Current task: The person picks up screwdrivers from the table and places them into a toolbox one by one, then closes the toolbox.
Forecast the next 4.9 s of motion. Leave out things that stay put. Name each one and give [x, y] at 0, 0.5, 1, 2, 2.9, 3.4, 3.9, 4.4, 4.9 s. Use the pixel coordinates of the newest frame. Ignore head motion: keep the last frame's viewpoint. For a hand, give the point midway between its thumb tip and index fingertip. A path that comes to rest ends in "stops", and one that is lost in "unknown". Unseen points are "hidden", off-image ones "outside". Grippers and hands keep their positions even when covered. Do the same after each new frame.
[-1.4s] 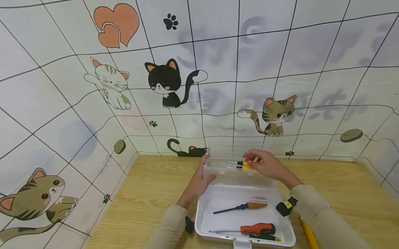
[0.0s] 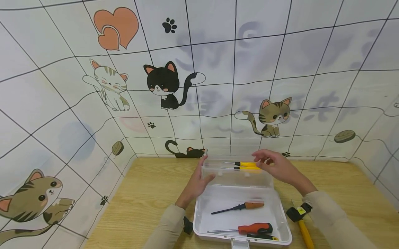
right hand: [257, 161] [265, 162] [276, 168] [294, 193] [303, 212] [304, 216] [302, 216] stops

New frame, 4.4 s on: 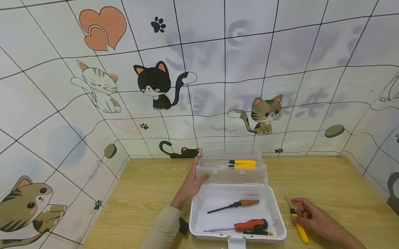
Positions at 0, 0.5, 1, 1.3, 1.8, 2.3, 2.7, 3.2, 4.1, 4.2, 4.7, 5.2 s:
yellow-handled screwdriver: [296, 219] [296, 220] [297, 219] [297, 219] [296, 218] [298, 215] [297, 210] [297, 203] [298, 188] [297, 187] [292, 180] [286, 173]
right hand: [294, 209] [294, 209] [294, 209] [295, 210] [294, 211] [296, 209] [296, 205] [296, 199] [297, 184] [297, 183] [291, 176] [285, 170]

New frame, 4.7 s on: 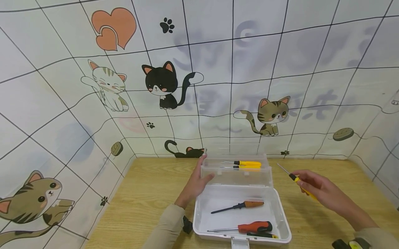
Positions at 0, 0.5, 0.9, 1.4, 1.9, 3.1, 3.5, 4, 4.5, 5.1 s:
yellow-handled screwdriver: [299, 182] [292, 176] [285, 171] [278, 167] [269, 165] [254, 157] [249, 157] [246, 158] [244, 160] [243, 160]
right hand: [297, 178] [292, 172] [285, 169] [277, 165] [269, 164] [254, 157] [250, 158] stops

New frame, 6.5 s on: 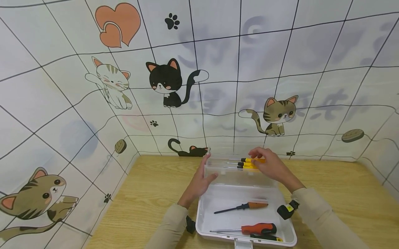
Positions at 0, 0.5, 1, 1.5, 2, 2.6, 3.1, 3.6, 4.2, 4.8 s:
white plastic toolbox with clear lid: [243, 201] [243, 201] [243, 201] [243, 201] [243, 201] [243, 201] [244, 201] [244, 200] [244, 199] [247, 192]
yellow-handled screwdriver: [247, 160] [251, 161] [256, 164] stops
left hand: [216, 163] [215, 163] [211, 160] [202, 161] stops
right hand: [253, 159] [254, 158] [272, 150] [280, 158] [278, 161] [278, 162] [278, 160] [282, 157] [284, 155] [290, 149]

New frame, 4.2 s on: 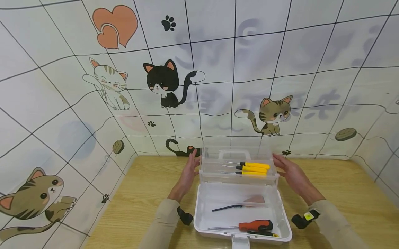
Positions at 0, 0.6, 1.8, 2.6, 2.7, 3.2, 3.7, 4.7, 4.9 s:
white plastic toolbox with clear lid: [241, 197] [243, 190] [244, 182] [245, 186] stops
left hand: [196, 151] [197, 147] [196, 145] [201, 156] [201, 157] [201, 165] [202, 169] [212, 173] [219, 172]
right hand: [279, 154] [286, 148] [296, 148] [294, 157] [293, 159] [291, 167] [292, 173] [285, 178] [277, 180]

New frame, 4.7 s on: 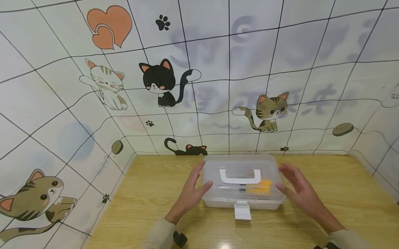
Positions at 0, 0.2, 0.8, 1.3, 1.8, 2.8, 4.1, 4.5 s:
left hand: [210, 171] [217, 170] [234, 167] stops
right hand: [282, 174] [274, 176] [246, 184] [242, 197] [242, 200] [241, 191] [242, 203] [244, 200]

